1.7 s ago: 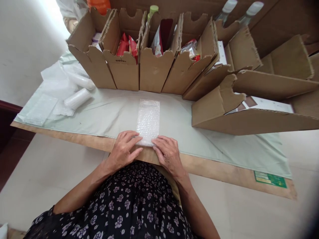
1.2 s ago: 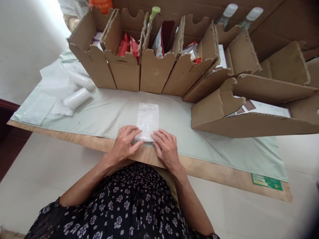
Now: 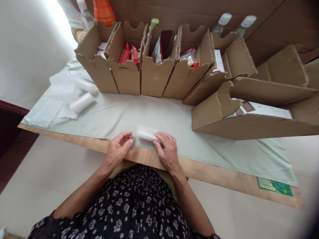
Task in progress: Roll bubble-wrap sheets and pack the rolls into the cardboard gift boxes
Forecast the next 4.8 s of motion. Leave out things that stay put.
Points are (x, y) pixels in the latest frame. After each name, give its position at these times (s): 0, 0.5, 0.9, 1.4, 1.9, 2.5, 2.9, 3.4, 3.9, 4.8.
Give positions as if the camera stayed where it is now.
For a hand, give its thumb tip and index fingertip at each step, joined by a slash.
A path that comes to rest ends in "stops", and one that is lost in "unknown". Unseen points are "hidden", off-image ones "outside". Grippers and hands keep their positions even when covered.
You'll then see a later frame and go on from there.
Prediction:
bubble-wrap sheet: (147, 134) (167, 152) outside (269, 107) (250, 107) (254, 112) (254, 112) (168, 88) (167, 108) (232, 106)
cardboard box with white carton: (254, 114) (254, 114) (254, 114) (261, 120) (261, 121) (272, 119) (263, 122) (235, 89) (228, 108) (294, 133)
left hand: (135, 137)/(134, 132) (161, 150)/(158, 144) (226, 138)/(258, 118) (231, 120)/(233, 120) (230, 120)/(233, 121) (216, 128)/(226, 102) unknown
right hand: (154, 140)/(151, 134) (171, 160)/(168, 147) outside (263, 106)/(254, 108) (239, 107)/(236, 111) (253, 115)/(255, 108) (278, 143)/(276, 138) (237, 135)/(248, 126) (226, 139)/(234, 133) (269, 162)/(286, 158)

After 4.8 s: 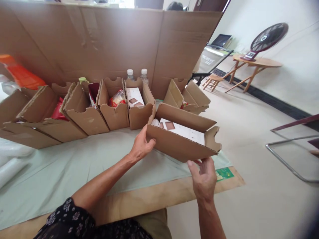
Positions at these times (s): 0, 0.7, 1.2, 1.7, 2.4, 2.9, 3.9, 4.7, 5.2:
bubble-wrap sheet: (156, 123) (157, 146) (168, 145) (171, 128) hidden hidden hidden hidden hidden
cardboard box with white carton: (182, 135) (164, 134) (168, 129) (172, 118) (155, 92) stops
cardboard box with white carton: (139, 103) (139, 103) (139, 103) (139, 103) (139, 103) (137, 102) (137, 154) (159, 120) (151, 122)
left hand: (154, 139)/(155, 126) (162, 203)/(166, 171) (174, 200)/(183, 170) (180, 168)/(187, 149) (159, 154)/(164, 144) (115, 181)/(121, 175) (119, 206)/(120, 186) (130, 155)/(131, 142) (29, 171)/(28, 158)
right hand: (190, 158)/(198, 149) (180, 129)/(184, 115) unknown

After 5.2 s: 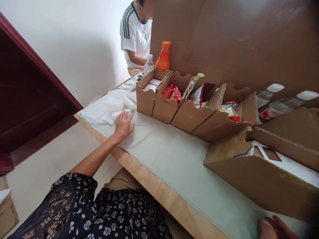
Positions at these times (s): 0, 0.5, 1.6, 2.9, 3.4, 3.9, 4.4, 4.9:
bubble-wrap sheet: (120, 115) (150, 130) (172, 176) (154, 163) (154, 161) (174, 171) stops
left hand: (133, 125)/(137, 117) (148, 135)/(148, 122) (175, 175)/(175, 171) (140, 163)/(138, 162) (139, 157)/(135, 156) (153, 151)/(152, 148) (166, 171)/(172, 159) (164, 173)/(170, 163)

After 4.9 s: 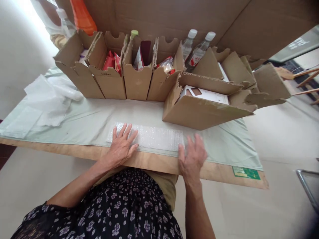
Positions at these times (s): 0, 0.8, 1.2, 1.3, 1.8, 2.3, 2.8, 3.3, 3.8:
bubble-wrap sheet: (147, 137) (145, 138) (149, 142) (146, 139) (140, 127) (140, 125) (142, 125) (140, 125) (145, 131)
left hand: (135, 143)/(138, 132) (116, 136)/(114, 135) (125, 113)/(128, 108) (133, 110)/(138, 102) (136, 153)/(138, 137) (133, 142)/(133, 128) (134, 138)/(135, 127) (137, 149)/(142, 143) (135, 147)/(138, 145)
right hand: (176, 144)/(180, 134) (177, 139)/(177, 138) (164, 163)/(173, 147) (154, 166)/(157, 152) (149, 144)/(145, 137) (150, 149)/(145, 143) (148, 149)/(144, 143) (148, 147)/(145, 143) (148, 148)/(145, 146)

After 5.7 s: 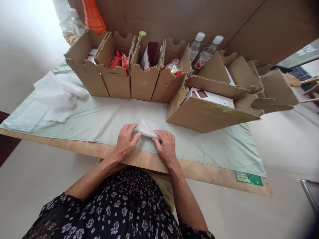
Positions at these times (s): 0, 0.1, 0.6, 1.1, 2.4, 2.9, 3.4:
bubble-wrap sheet: (149, 129) (151, 132) (154, 146) (159, 148) (190, 90) (192, 92) (192, 92)
left hand: (139, 132)/(139, 126) (140, 137)/(139, 129) (150, 150)/(153, 144) (153, 155)/(157, 152) (151, 143)/(155, 140) (160, 131)/(164, 121) unknown
right hand: (154, 137)/(152, 132) (154, 137)/(153, 132) (154, 149)/(154, 139) (168, 150)/(169, 146) (192, 92)/(187, 89) (250, 94)/(247, 91) (220, 126)/(224, 121)

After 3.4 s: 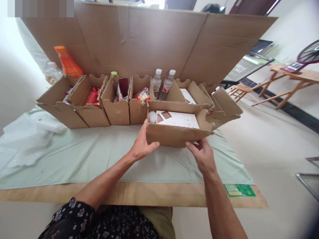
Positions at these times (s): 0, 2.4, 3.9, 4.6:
bubble-wrap sheet: (153, 118) (166, 131) hidden hidden
cardboard box with white carton: (178, 125) (169, 121) (164, 100) (164, 100)
cardboard box with snack bag: (142, 100) (142, 100) (143, 104) (170, 163)

